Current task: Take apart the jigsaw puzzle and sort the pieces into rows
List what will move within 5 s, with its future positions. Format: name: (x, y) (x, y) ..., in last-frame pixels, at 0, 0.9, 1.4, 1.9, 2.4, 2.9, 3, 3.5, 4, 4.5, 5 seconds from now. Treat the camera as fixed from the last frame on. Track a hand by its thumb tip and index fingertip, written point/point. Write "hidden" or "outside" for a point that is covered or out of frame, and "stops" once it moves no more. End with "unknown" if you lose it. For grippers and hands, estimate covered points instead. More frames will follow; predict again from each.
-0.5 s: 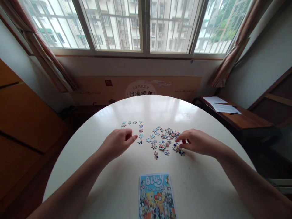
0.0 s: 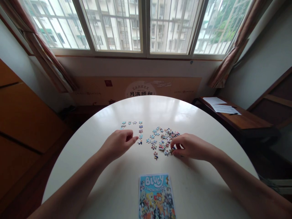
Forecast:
pale blue-green puzzle piece: (167, 153) (166, 155) (168, 157) (166, 162) (144, 152) (128, 144) stops
left hand: (138, 138)/(127, 144) (151, 156)/(143, 160) (162, 165)/(164, 159) (162, 163)/(163, 164) (124, 131)/(123, 134) (125, 141)/(124, 143) (117, 135)/(117, 137) (115, 138)/(118, 139) (117, 144)/(111, 145) (119, 140)/(113, 141) (128, 146)/(128, 145)
right hand: (176, 153)/(173, 152) (171, 154)/(168, 156) (172, 159)/(168, 158) (167, 164)/(163, 163) (171, 145)/(165, 142) (172, 146)/(167, 145) (172, 145)/(167, 145) (172, 146)/(167, 146) stops

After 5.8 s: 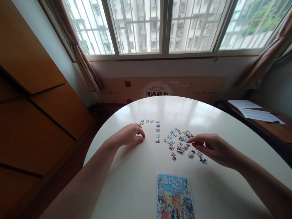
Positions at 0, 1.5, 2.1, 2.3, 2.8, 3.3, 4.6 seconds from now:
navy and orange puzzle piece: hidden hidden hidden (192, 128) (203, 131) (193, 132) (148, 138)
left hand: (143, 139)/(144, 140) (150, 134)/(151, 136) (152, 135)/(153, 137) (152, 135)/(153, 137) (152, 134)/(152, 137) (151, 125)/(152, 127) (147, 136)/(149, 138)
right hand: (194, 146)/(187, 145) (200, 130)/(194, 127) (200, 132)/(190, 130) (203, 132)/(193, 128) (206, 132)/(203, 132) (195, 134)/(196, 134) (187, 142)/(184, 141)

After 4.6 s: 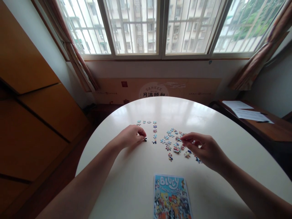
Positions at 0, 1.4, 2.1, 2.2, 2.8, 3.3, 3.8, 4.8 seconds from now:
pink and blue puzzle piece: hidden (185, 143) (179, 148) (176, 149) (150, 133) (149, 140) stops
left hand: (144, 137)/(146, 139) (144, 132)/(146, 134) (169, 147)/(171, 144) (174, 152)/(177, 148) (150, 134)/(154, 134) (150, 138)/(151, 138) (150, 131)/(151, 130) (147, 127)/(148, 127)
right hand: (183, 143)/(180, 142) (186, 142)/(183, 142) (180, 149)/(180, 151) (177, 153)/(178, 154) (186, 139)/(184, 138) (201, 128)/(198, 127) (197, 140)/(193, 140) (194, 139)/(196, 142)

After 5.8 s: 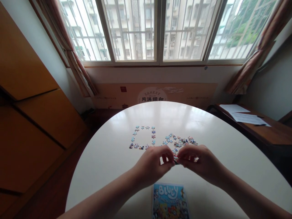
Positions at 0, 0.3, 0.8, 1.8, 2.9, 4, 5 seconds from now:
dark navy puzzle piece: (176, 160) (167, 151) (148, 137) (150, 139) stops
left hand: (172, 165)/(175, 164) (163, 154)/(171, 150) (148, 137)/(150, 136) (148, 134)/(150, 133) (144, 130)/(146, 130) (144, 131)/(146, 131) (145, 131)/(147, 132)
right hand: (178, 161)/(179, 162) (182, 154)/(180, 153) (189, 145)/(186, 144) (197, 138)/(196, 138) (201, 144)/(198, 141) (193, 139)/(191, 139) (188, 139)/(183, 138)

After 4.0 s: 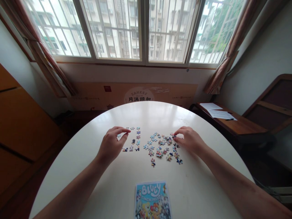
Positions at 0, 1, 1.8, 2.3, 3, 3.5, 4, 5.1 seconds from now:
multicolored puzzle piece: hidden hidden hidden hidden hidden (169, 137) (175, 130) (122, 143)
left hand: (127, 134)/(130, 133) (128, 134)/(130, 134) (128, 134)/(131, 134) (129, 134)/(131, 135) (128, 134)/(131, 134) (128, 134)/(131, 134) (136, 139)/(139, 138) (124, 140)/(124, 141)
right hand: (175, 138)/(174, 137) (171, 138)/(167, 137) (173, 136)/(170, 134) (174, 137)/(172, 137) (172, 137)/(171, 138) (171, 137)/(169, 137) (176, 130)/(175, 130) (176, 134)/(175, 134)

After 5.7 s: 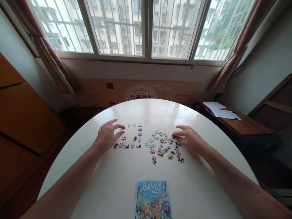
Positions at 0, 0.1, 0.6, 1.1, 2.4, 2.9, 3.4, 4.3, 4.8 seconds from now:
dark patterned puzzle piece: hidden hidden hidden hidden (171, 141) (171, 135) (172, 135) (155, 155) (124, 133)
left hand: (123, 131)/(124, 130) (123, 128)/(123, 127) (125, 127)/(124, 128) (131, 131)/(132, 132) (122, 126)/(123, 127) (122, 133)/(124, 132) (123, 138)/(124, 138) (155, 154)/(156, 150) (124, 133)/(126, 133)
right hand: (177, 137)/(173, 136) (178, 136)/(173, 134) (178, 135)/(174, 133) (173, 142)/(170, 141) (172, 143)/(172, 142) (172, 140)/(173, 140) (173, 138)/(168, 135) (158, 155)/(158, 156) (168, 144)/(163, 139)

